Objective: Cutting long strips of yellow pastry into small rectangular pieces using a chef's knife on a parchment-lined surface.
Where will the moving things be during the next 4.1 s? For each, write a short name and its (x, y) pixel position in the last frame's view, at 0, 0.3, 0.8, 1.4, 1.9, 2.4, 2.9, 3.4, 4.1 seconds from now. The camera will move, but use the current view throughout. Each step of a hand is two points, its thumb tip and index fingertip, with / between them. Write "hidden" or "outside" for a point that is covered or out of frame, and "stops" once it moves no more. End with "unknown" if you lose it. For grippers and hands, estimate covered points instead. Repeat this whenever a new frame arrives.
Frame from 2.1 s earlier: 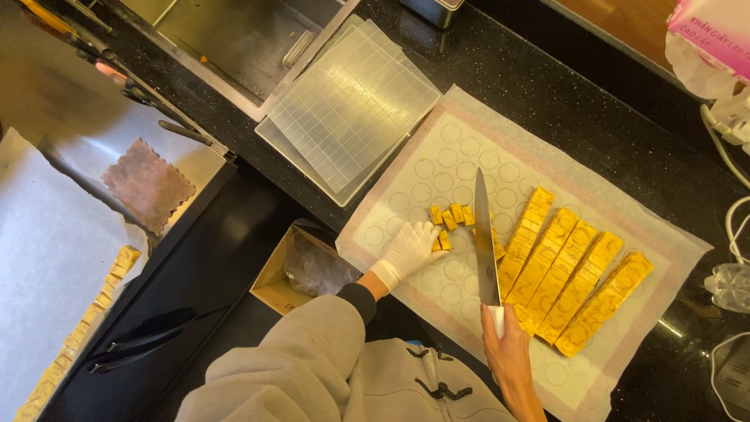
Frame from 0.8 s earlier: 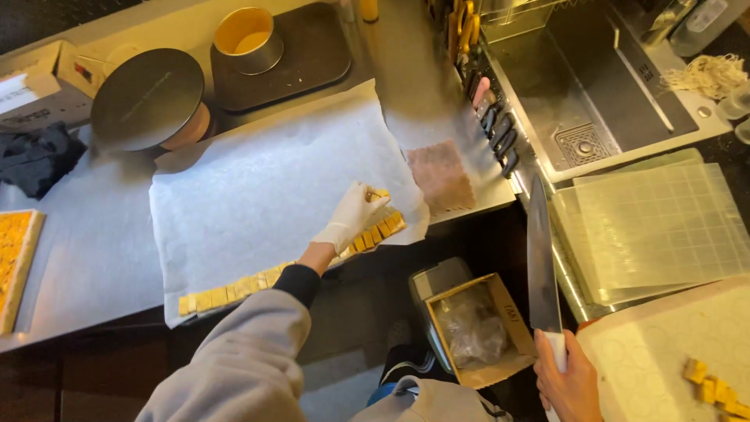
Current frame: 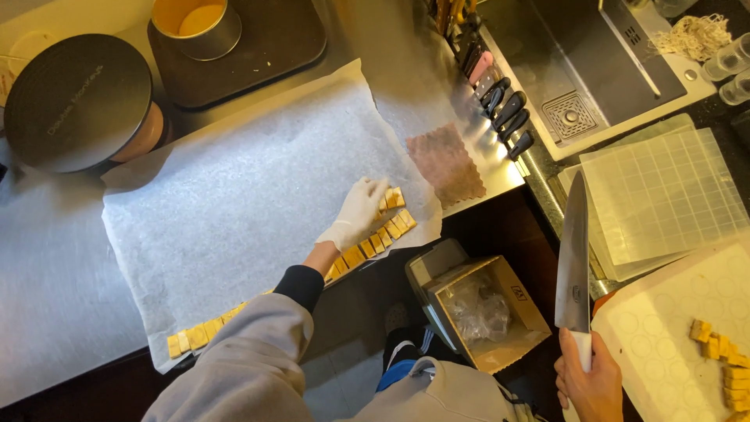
white-handled chef's knife: (573, 299) (567, 302) (559, 308) (559, 308) (562, 307) (646, 333) outside outside outside
left hand: (394, 206)/(388, 184) (370, 187)/(379, 195) (375, 176)/(398, 185) (363, 184)/(390, 193) (363, 181)/(390, 192) (483, 187)/(488, 183) (714, 367)/(734, 315) (710, 354)/(737, 324) (701, 353)/(717, 339)
right hand: (561, 329)/(566, 356) (555, 332)/(555, 352) (548, 336)/(555, 364) (548, 335)/(553, 362) (551, 333)/(559, 361) (637, 363)/(630, 382) outside outside outside

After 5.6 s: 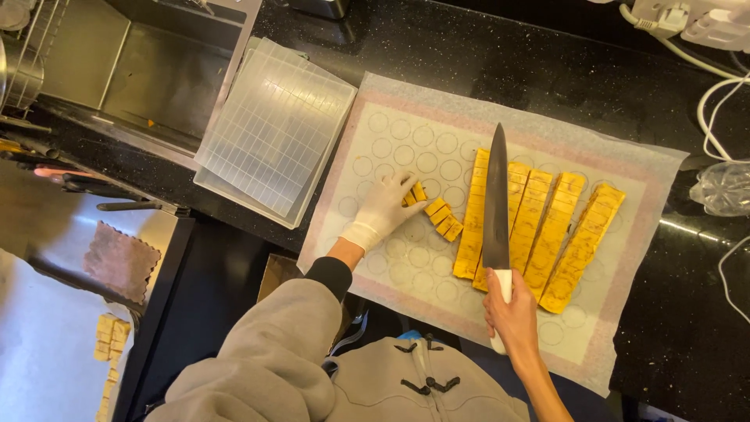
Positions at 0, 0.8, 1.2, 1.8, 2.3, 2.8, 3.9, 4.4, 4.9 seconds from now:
white-handled chef's knife: (497, 240) (492, 240) (483, 235) (485, 233) (474, 229) (411, 226) (161, 335) (154, 348) (151, 351)
bunch of small yellow pastry pieces: (415, 195) (413, 196) (416, 195) (420, 194) (413, 186) (338, 202) (116, 354) (66, 399) (81, 394)
left hand: (428, 203)/(417, 177) (424, 208)/(405, 188) (425, 205)/(407, 186) (433, 202)/(411, 193) (425, 191)/(409, 189) (321, 175)/(344, 193) (111, 362)/(101, 360) outside/(52, 382) (15, 408)/(70, 377)
right hand: (487, 272)/(490, 288) (484, 271)/(489, 289) (477, 266)/(482, 284) (478, 264)/(482, 279) (468, 260)/(470, 274) (408, 256)/(417, 272) (173, 362)/(187, 372) (165, 375)/(180, 386) (161, 376)/(178, 384)

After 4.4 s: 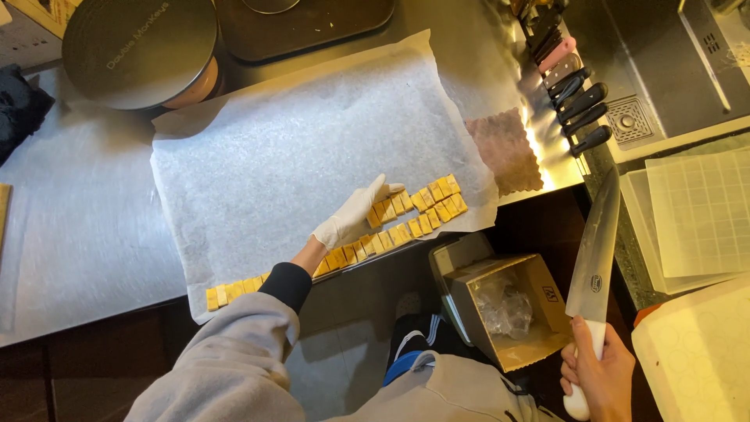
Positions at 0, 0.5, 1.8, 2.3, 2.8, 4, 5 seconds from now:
white-handled chef's knife: (591, 288) (591, 289) outside outside outside outside (554, 275)
bunch of small yellow pastry pieces: outside outside outside outside outside outside (347, 216)
left hand: (382, 175)/(405, 188) (395, 186)/(407, 195) outside outside outside outside (361, 221)/(341, 218)
right hand: (575, 316)/(572, 335) (575, 315)/(573, 332) outside outside outside outside (546, 309)/(549, 328)

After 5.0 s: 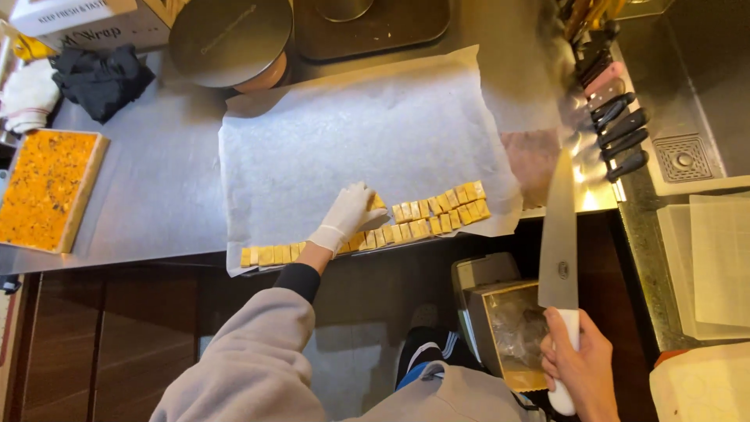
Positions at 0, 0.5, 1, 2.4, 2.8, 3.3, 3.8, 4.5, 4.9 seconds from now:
white-handled chef's knife: (559, 279) (590, 277) (584, 282) (582, 294) (597, 301) outside outside outside outside
bunch of small yellow pastry pieces: (374, 203) (383, 215) (375, 216) (380, 215) (381, 217) (381, 208) stops
left hand: (386, 211)/(369, 205) (388, 199)/(388, 207) (369, 227)/(374, 208) (383, 210)/(390, 206) (382, 206)/(391, 207) (613, 283)/(629, 260) outside outside (703, 413)/(733, 399)
right hand: (545, 310)/(546, 330) (570, 305)/(569, 325) (565, 309)/(561, 323) (563, 322)/(557, 335) (576, 327)/(569, 339) (714, 413)/outside outside outside outside

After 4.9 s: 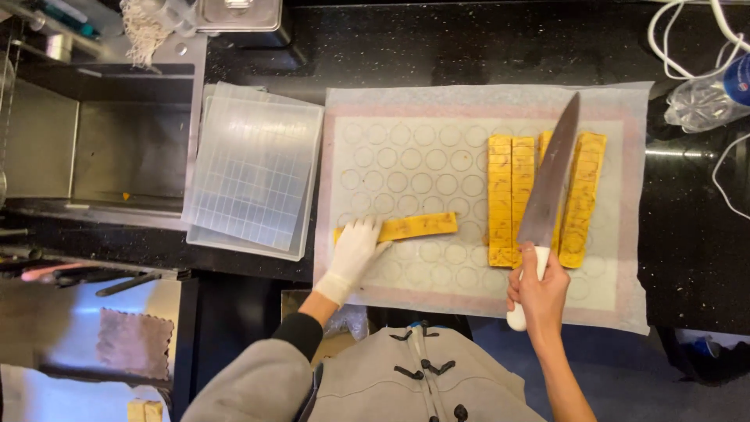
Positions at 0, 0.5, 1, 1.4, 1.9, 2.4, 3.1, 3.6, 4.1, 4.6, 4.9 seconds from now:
white-handled chef's knife: (541, 215) (453, 226) (447, 220) (445, 216) (438, 216) (442, 222) (432, 209) (433, 221) (420, 203) (442, 225) (423, 219)
left hand: (388, 248)/(380, 220) (427, 243)/(416, 211) (437, 237)/(424, 212) (438, 234)/(423, 211) (438, 237)/(428, 212) (436, 236)/(426, 209) (426, 237)/(418, 212) (425, 236)/(417, 212) (427, 236)/(420, 211) (415, 240)/(407, 214) (415, 240)/(407, 213)
right hand: (525, 246)/(516, 255) (453, 259)/(453, 275) (451, 251)/(457, 271) (449, 248)/(456, 269) (447, 259)/(459, 256) (452, 271)/(465, 262) (437, 248)/(450, 259) (438, 266)/(450, 271) (427, 241)/(439, 240) (446, 265)/(460, 273) (430, 261)/(443, 270)

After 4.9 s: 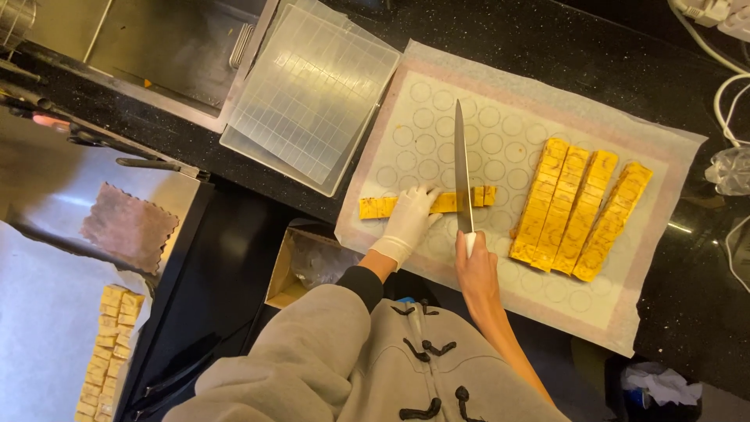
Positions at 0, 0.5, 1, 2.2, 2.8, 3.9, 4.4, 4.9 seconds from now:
white-handled chef's knife: (464, 196) (463, 195) (461, 206) (466, 218) (466, 221) (477, 175) (456, 189) (453, 203)
right hand: (459, 237)/(466, 250) (460, 234)/(466, 247) (457, 248)/(465, 256) (463, 260)/(475, 267) (468, 262)/(480, 267) (474, 216)/(482, 228) (457, 229)/(465, 241) (454, 245)/(464, 250)

